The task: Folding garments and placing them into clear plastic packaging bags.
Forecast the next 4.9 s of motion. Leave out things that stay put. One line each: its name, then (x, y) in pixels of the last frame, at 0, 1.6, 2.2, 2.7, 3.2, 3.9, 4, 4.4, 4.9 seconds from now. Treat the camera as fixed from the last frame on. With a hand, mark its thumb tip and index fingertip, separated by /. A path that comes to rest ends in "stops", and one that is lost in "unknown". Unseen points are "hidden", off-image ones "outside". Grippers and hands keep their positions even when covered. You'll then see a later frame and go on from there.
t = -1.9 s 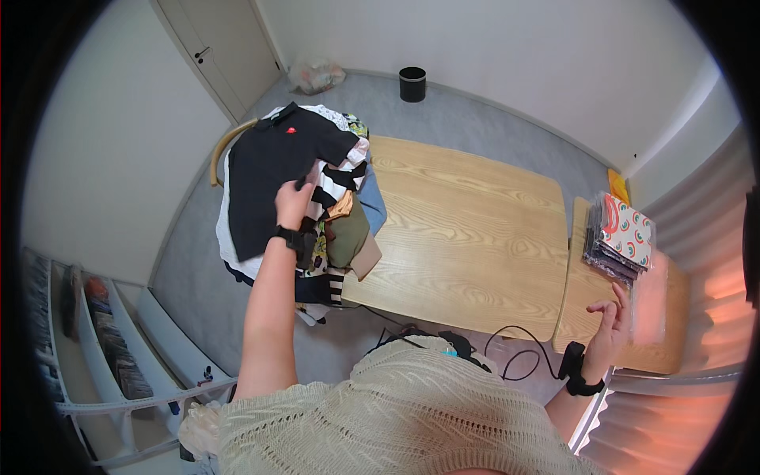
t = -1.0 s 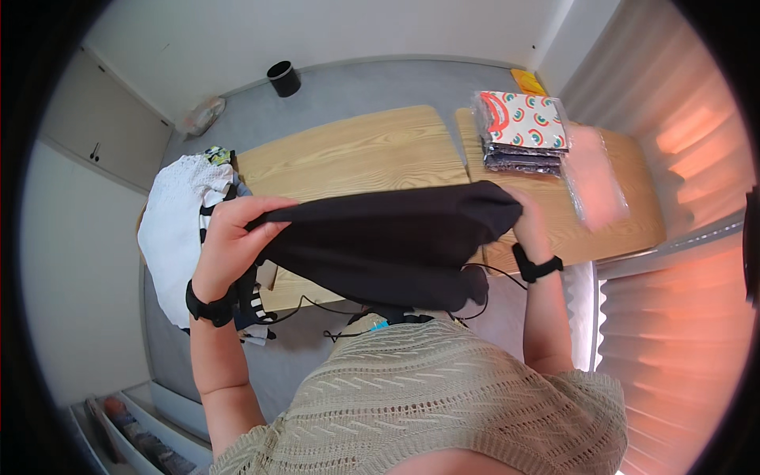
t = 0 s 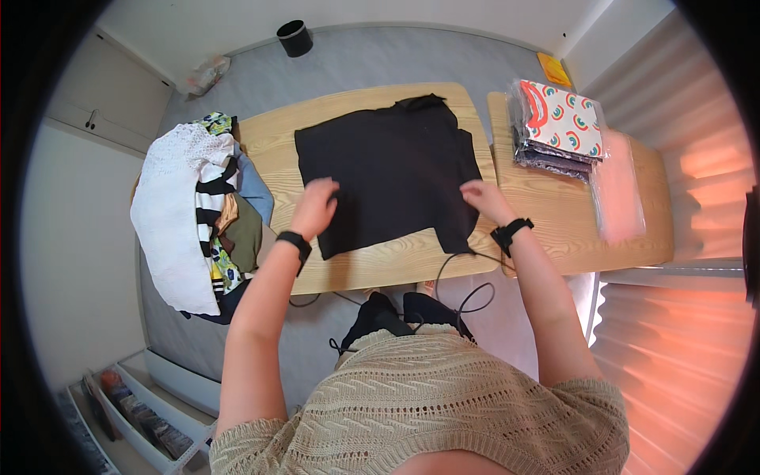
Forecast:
black polo shirt: (386, 176) (386, 213) (381, 224) (380, 203) (383, 201) (384, 205) (385, 205) (386, 208) (393, 205)
left hand: (331, 201)/(336, 187) (331, 290)/(334, 283) (323, 296)/(326, 293) (308, 247)/(303, 233) (321, 275)/(310, 249) (313, 271)/(306, 249) (312, 268)/(305, 248) (443, 227)/(442, 214) (449, 225)/(448, 212)
right hand: (464, 197)/(462, 190) (467, 277)/(473, 279) (477, 269)/(471, 269) (475, 215)/(475, 214) (479, 237)/(476, 230) (476, 240)/(480, 235) (476, 239)/(479, 238) stops

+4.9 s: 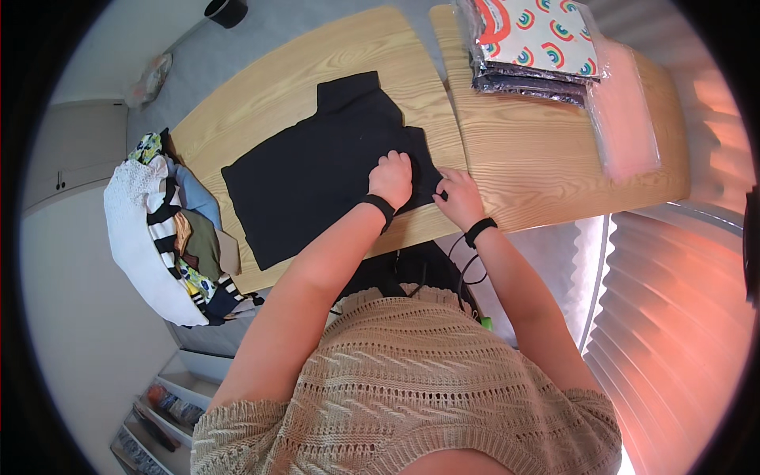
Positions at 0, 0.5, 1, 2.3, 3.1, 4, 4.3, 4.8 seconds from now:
black polo shirt: (332, 173) (337, 179) (329, 177) (329, 180) (325, 196) (320, 200) (332, 193) (336, 196)
left hand: (405, 180)/(400, 165) (349, 152)/(351, 147) (337, 222)/(341, 213) (229, 182)/(220, 164) (247, 223)/(248, 217) (363, 185)/(367, 168) (363, 202)/(373, 184) (373, 214)/(388, 197)
right hand: (438, 196)/(444, 193) (439, 197)/(444, 195) (442, 193)/(441, 187) (392, 90)/(398, 79) (414, 140)/(419, 137) (387, 169)/(378, 159) (413, 131)/(411, 114) (423, 127)/(412, 120)

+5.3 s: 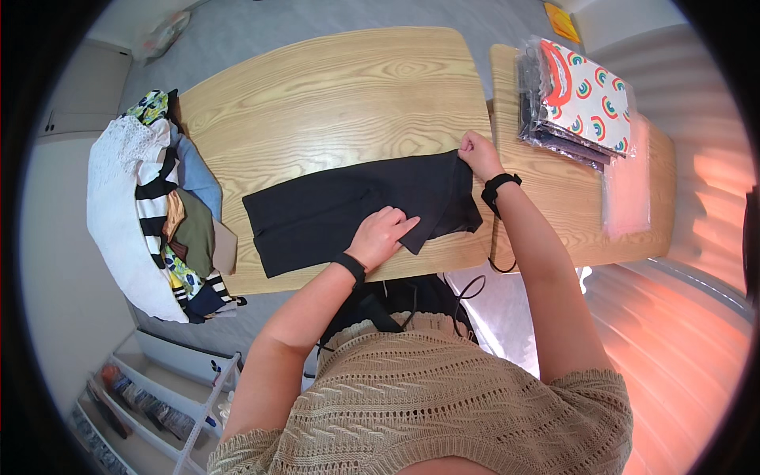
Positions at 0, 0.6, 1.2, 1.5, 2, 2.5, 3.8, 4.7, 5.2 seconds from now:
black polo shirt: (361, 210) (360, 211) (363, 209) (357, 211) (351, 209) (350, 212) (382, 204) stops
left hand: (399, 234)/(419, 221) (381, 212)/(382, 205) (368, 195)/(362, 178) (384, 215)/(380, 183) (258, 228)/(248, 231) (269, 218)/(265, 227) (389, 192)/(381, 170) (361, 222)/(364, 185) unknown
right hand: (462, 155)/(458, 148) (456, 161)/(452, 155) (447, 157)/(452, 154) (454, 154)/(459, 143) (381, 220)/(372, 195) (406, 225)/(403, 208) (438, 201)/(428, 199) (427, 187)/(437, 180) (423, 155)/(433, 153)

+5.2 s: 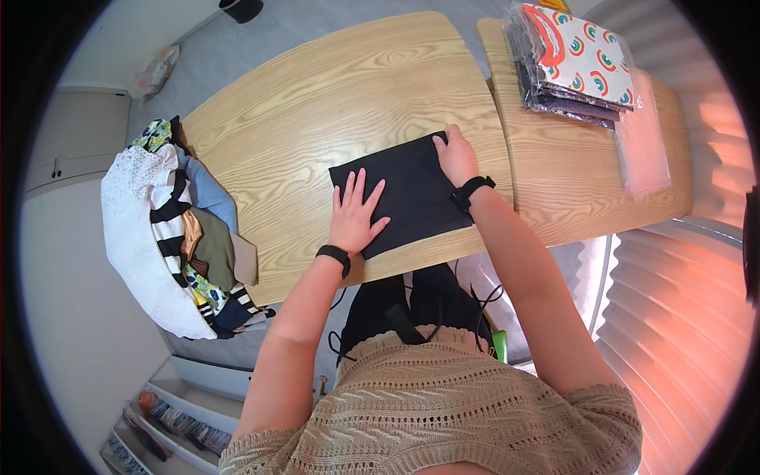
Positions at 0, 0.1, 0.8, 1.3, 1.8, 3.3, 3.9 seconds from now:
black polo shirt: (399, 194) (401, 194) (407, 189) (406, 167) (406, 167) (406, 167) (415, 165)
clear plastic bag: hidden hidden hidden (644, 132) (639, 130) (375, 190) (300, 175)
right hand: (433, 139)/(444, 135) (439, 136)/(449, 131) (459, 187)/(465, 162) (633, 189)/(635, 188) (632, 179)/(630, 182) (350, 265)/(351, 265) (463, 157)/(487, 145)

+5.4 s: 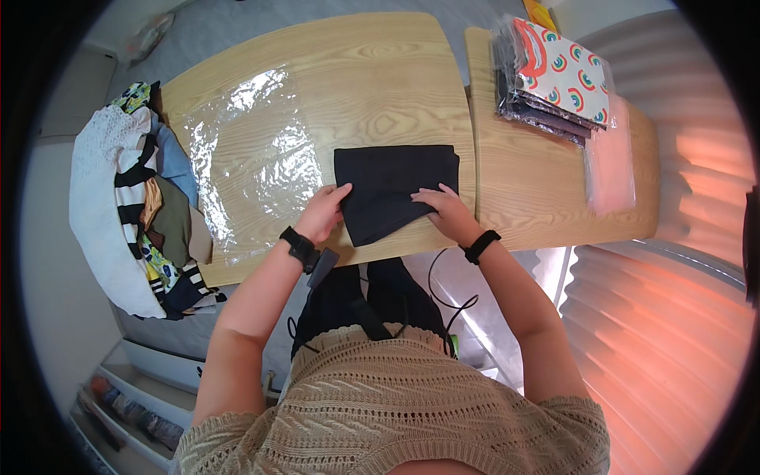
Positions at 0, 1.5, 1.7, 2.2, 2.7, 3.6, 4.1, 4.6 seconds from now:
black polo shirt: (392, 188) (380, 180) (366, 186) (372, 197) (382, 199) (366, 188) (329, 180) (324, 141)
clear plastic bag: (252, 164) (262, 163) (255, 156) (255, 151) (261, 148) (306, 152) (294, 147) (308, 145)
left hand: (348, 185)/(353, 189) (264, 260)/(266, 233) (265, 246)/(265, 220) (274, 238)/(279, 215) (275, 223)/(276, 192) (340, 232)/(350, 190) (336, 233)/(351, 193) (327, 243)/(344, 215)
right hand: (427, 215)/(415, 200) (414, 211)/(412, 198) (403, 219)/(401, 207) (409, 236)/(408, 224) (414, 242)/(415, 231) (374, 212)/(385, 206) (345, 197)/(347, 192) (326, 173)/(339, 161)

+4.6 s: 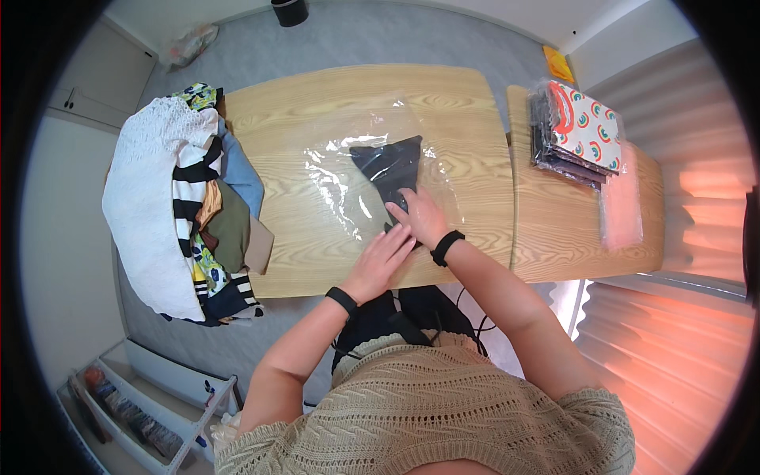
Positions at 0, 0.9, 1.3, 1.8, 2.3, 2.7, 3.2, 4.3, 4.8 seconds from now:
black polo shirt: (392, 175) (390, 201) (388, 204) (392, 200) (393, 202) (393, 207) (415, 211) (420, 192) (368, 182)
clear plastic bag: (380, 176) (382, 190) (379, 190) (386, 189) (386, 187) (391, 193) (395, 184) (403, 172) (358, 175)
left hand: (393, 264)/(415, 240) (363, 271)/(361, 276) (362, 274)/(363, 279) (375, 282)/(377, 287) (368, 160)/(369, 150) (363, 133)/(355, 132) (337, 144)/(325, 141) (386, 258)/(385, 267) (383, 272)/(383, 279)
right hand: (395, 203)/(405, 194) (389, 226)/(393, 197) (399, 221)/(412, 195) (413, 198)/(398, 204) (422, 204)/(415, 202) (422, 216)/(421, 212) (445, 222)/(438, 214) (427, 226)/(423, 220) (383, 210)/(382, 199)

